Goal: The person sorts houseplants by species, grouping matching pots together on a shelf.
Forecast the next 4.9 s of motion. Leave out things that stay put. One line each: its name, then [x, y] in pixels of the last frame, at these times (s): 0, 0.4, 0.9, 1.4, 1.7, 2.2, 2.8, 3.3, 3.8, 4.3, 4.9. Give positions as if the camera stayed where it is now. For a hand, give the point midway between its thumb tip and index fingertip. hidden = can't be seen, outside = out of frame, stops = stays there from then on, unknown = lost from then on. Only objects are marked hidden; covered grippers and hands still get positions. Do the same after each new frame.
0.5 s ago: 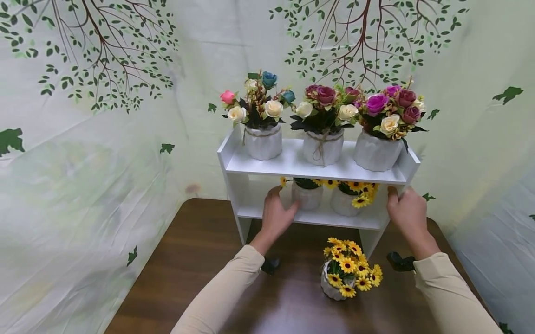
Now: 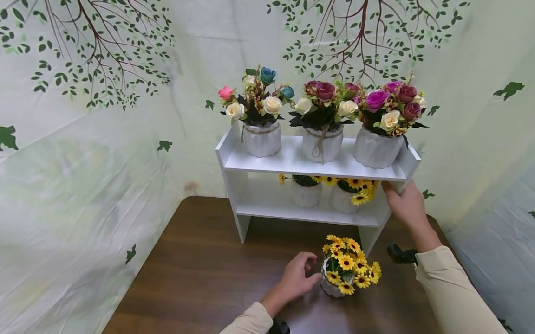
white pot of yellow sunflowers: [347, 268] [346, 268] [348, 266] [349, 266] [348, 266] [333, 258] [271, 208] [256, 194] [259, 192] [263, 189] hidden
left hand: [311, 264] [324, 272] [331, 268] [333, 269] [333, 269] [316, 261] [259, 213] [249, 195] [251, 191] [252, 183] unknown

